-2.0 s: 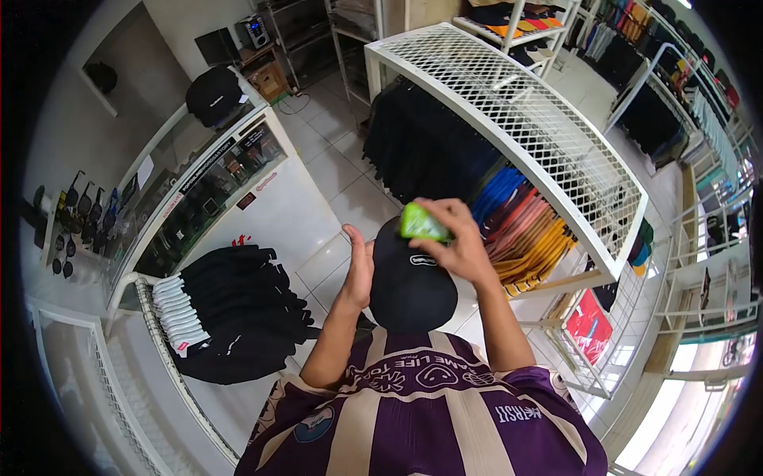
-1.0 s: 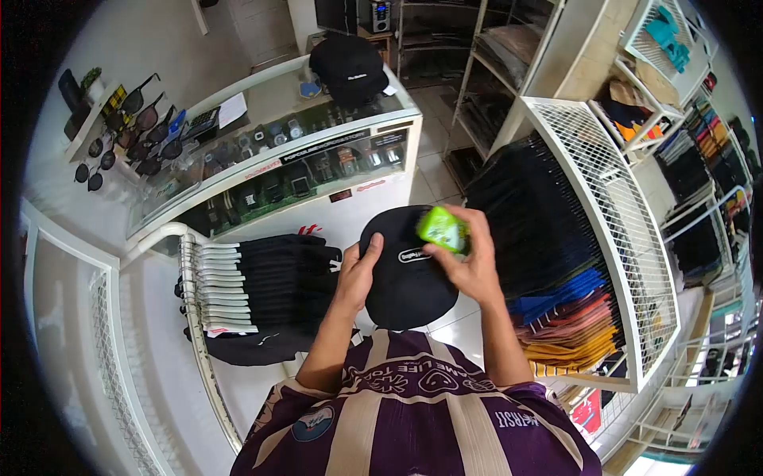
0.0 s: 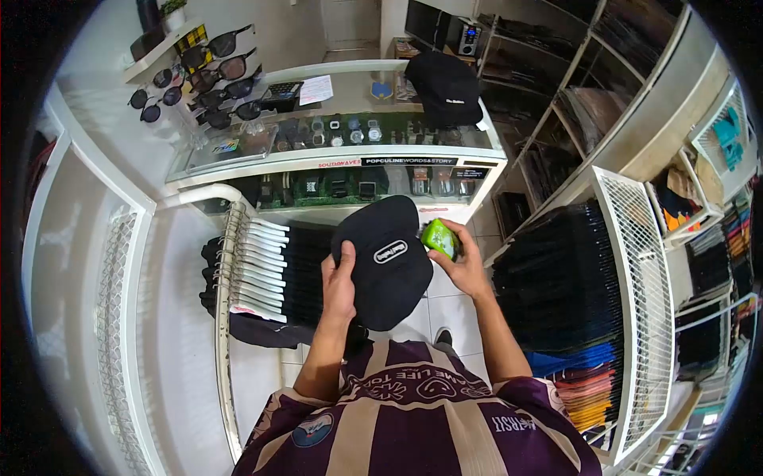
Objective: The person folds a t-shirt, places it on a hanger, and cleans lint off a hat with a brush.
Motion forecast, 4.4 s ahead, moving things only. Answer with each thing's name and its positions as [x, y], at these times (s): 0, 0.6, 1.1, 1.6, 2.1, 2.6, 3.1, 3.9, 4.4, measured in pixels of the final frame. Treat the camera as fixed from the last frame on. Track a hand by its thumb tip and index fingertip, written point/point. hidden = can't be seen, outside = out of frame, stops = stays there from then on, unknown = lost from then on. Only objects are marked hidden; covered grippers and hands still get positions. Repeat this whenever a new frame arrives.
black cap with oval white logo: [383, 262] [373, 269] [370, 258] [398, 279] [396, 285] [408, 279] [398, 272] [403, 273] [403, 251]
green lint brush: [439, 238] [434, 229] [452, 256] [449, 251] [416, 264] [454, 227] [451, 245] [417, 257] [406, 292]
left hand: [347, 244]/[364, 238] [333, 253]/[349, 248] [317, 260]/[334, 245] [360, 294]/[379, 271] [387, 301]/[389, 272] [386, 302]/[389, 276] [361, 284]/[371, 267] [385, 271]/[395, 261] [376, 243]/[390, 253]
right hand: [427, 256]/[441, 223] [420, 250]/[435, 210] [468, 256]/[441, 231] [457, 262]/[439, 224] [403, 285]/[415, 236] [443, 237]/[457, 210] [438, 257]/[458, 224] [407, 274]/[417, 235] [399, 308]/[400, 273]

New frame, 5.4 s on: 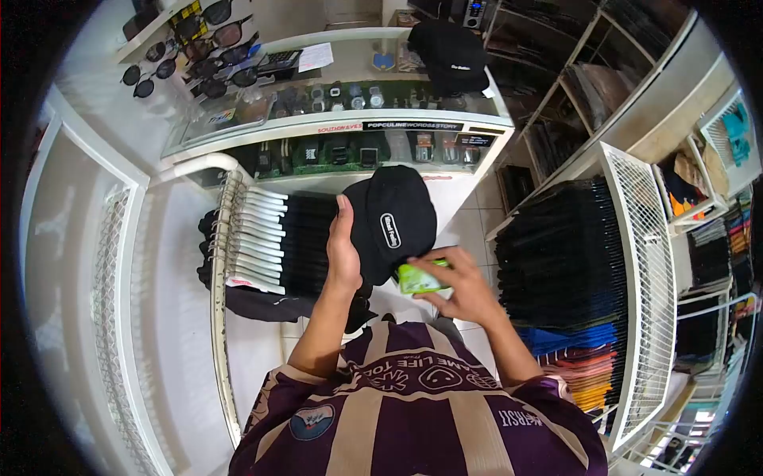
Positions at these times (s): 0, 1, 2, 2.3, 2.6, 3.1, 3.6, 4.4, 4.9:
black cap with oval white logo: [390, 221] [399, 217] [391, 216] [382, 215] [386, 209] [364, 206] [395, 210] [413, 271] [408, 253]
green lint brush: [421, 277] [417, 256] [420, 213] [416, 256] [399, 246] [419, 254] [469, 222] [434, 211] [429, 207]
left hand: [337, 197]/[360, 195] [367, 211]/[379, 200] [358, 200]/[382, 195] [331, 193]/[361, 191] [335, 186]/[368, 183] [304, 191]/[341, 178] [319, 213]/[358, 193] [402, 293]/[394, 267] [408, 265]/[404, 242]
right hand: [419, 300]/[411, 265] [413, 270]/[413, 227] [411, 236]/[421, 187] [412, 274]/[404, 239] [401, 260]/[390, 229] [424, 271]/[412, 243] [478, 231]/[462, 189] [429, 239]/[421, 194] [420, 221]/[436, 180]

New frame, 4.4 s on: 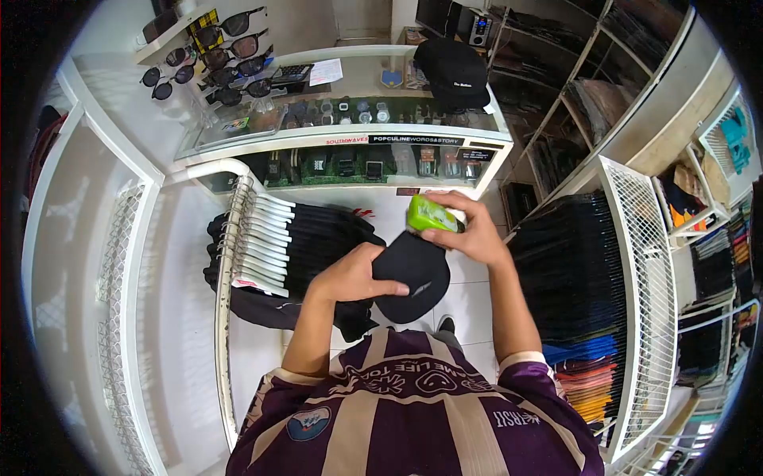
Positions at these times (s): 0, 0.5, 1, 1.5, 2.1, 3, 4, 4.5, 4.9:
black cap with oval white logo: [411, 276] [407, 259] [404, 265] [406, 261] [400, 263] [404, 274] [407, 250] stops
green lint brush: [432, 218] [427, 215] [391, 243] [421, 210] [413, 221] [414, 221] [454, 225] [447, 237] [435, 212]
left hand: [400, 296]/[394, 272] [407, 270]/[403, 248] [405, 274]/[397, 252] [408, 280]/[401, 257] [404, 280]/[397, 261] [406, 290]/[400, 271] [402, 281]/[398, 259] [407, 272]/[404, 250] [408, 281]/[404, 262]
right hand: [427, 244]/[420, 202] [419, 228]/[435, 189] [386, 255]/[396, 210] [411, 224]/[425, 190] [403, 235]/[416, 194] [405, 235]/[416, 201] [445, 231]/[454, 204] [444, 247]/[457, 211] [426, 223]/[440, 189]

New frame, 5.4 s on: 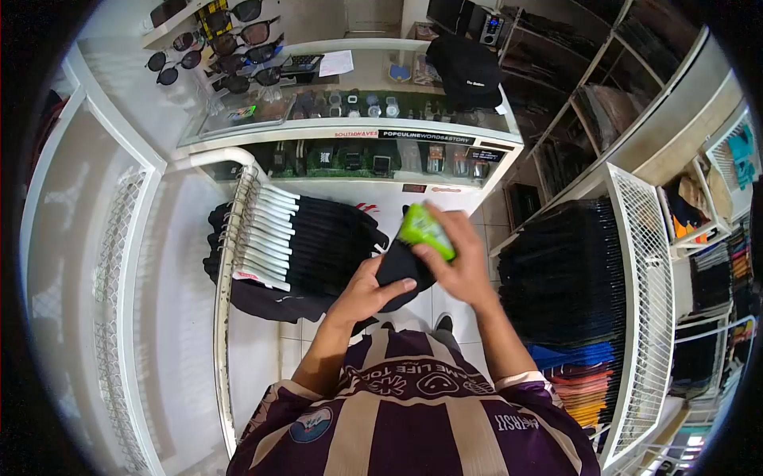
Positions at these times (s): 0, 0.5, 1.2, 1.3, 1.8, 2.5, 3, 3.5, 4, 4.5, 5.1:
black cap with oval white logo: [404, 268] [413, 265] [413, 267] [416, 260] [409, 267] [410, 250] [410, 262] [405, 257] [407, 256] [415, 261] [407, 254]
green lint brush: [426, 232] [434, 216] [441, 221] [449, 223] [433, 234] [452, 249] [422, 225] [424, 231] [430, 228] [406, 233] [437, 216]
left hand: [412, 283]/[410, 270] [421, 286]/[419, 270] [416, 290]/[417, 272] [417, 285]/[417, 266] [414, 290]/[413, 271] [411, 269]/[411, 252] [420, 277]/[418, 265] [416, 270]/[416, 259] [421, 270]/[419, 259] [414, 276]/[418, 258] [417, 269]/[412, 262]
right hand: [420, 245]/[432, 203] [427, 225]/[441, 194] [434, 229]/[447, 200] [440, 231]/[455, 198] [424, 245]/[439, 208] [438, 264]/[457, 225] [411, 247]/[420, 203] [414, 252]/[424, 211] [422, 243]/[438, 205] [401, 258]/[404, 213] [427, 227]/[444, 192]

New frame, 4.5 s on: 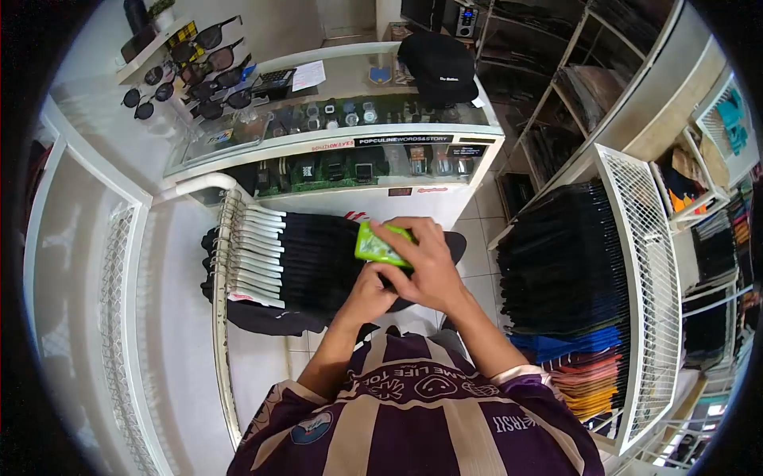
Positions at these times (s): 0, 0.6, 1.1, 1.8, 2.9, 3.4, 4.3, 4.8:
black cap with oval white logo: [402, 268] [390, 262] [399, 263] [398, 256] [405, 295] [391, 281] [398, 252] [398, 252]
green lint brush: [383, 244] [416, 222] [381, 256] [455, 232] [419, 246] [445, 226] [454, 217] [438, 216]
left hand: [402, 283]/[404, 265] [402, 277]/[397, 269] [399, 275]/[392, 263] [377, 267]/[380, 238] [394, 274]/[402, 263] [384, 274]/[392, 259] [362, 262]/[352, 237] [378, 259]/[385, 250]
right hand: [382, 269]/[377, 225] [408, 234]/[421, 196] [381, 273]/[382, 230] [447, 243]/[458, 210] [420, 266]/[416, 225] [439, 240]/[448, 207] [441, 245]/[436, 216] [428, 226]/[452, 186]

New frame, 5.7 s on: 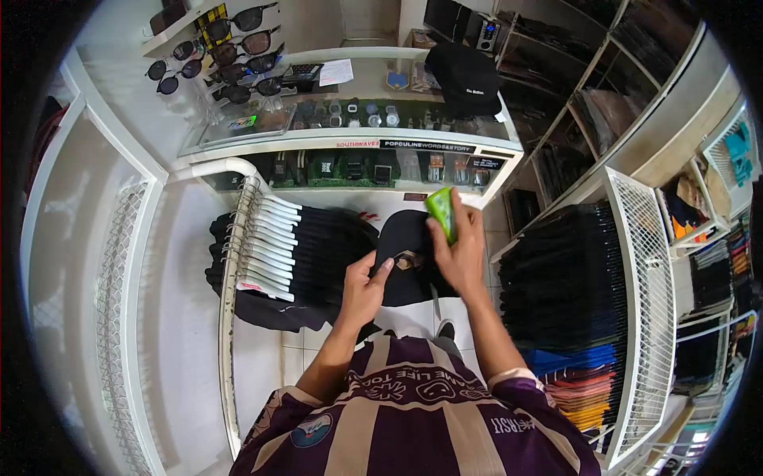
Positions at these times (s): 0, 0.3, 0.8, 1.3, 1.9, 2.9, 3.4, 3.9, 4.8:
black cap with oval white logo: [414, 256] [412, 255] [420, 257] [469, 290] [503, 351] [423, 240] [379, 197] [374, 190] [385, 226]
green lint brush: [442, 213] [434, 210] [457, 219] [507, 254] [525, 324] [459, 199] [412, 162] [410, 158] [388, 196]
left hand: [393, 256]/[396, 255] [396, 261]/[400, 259] [400, 263]/[404, 257] [455, 293]/[460, 284] [495, 354]/[498, 342] [405, 254]/[406, 236] [363, 209]/[364, 196] [356, 201]/[357, 189] [375, 225]/[380, 221]
right hand: [430, 222]/[453, 189] [425, 219]/[447, 188] [449, 224]/[472, 199] [498, 262]/[520, 229] [517, 335]/[539, 302] [452, 206]/[472, 179] [404, 170]/[423, 141] [401, 166]/[414, 138] [386, 213]/[395, 165]

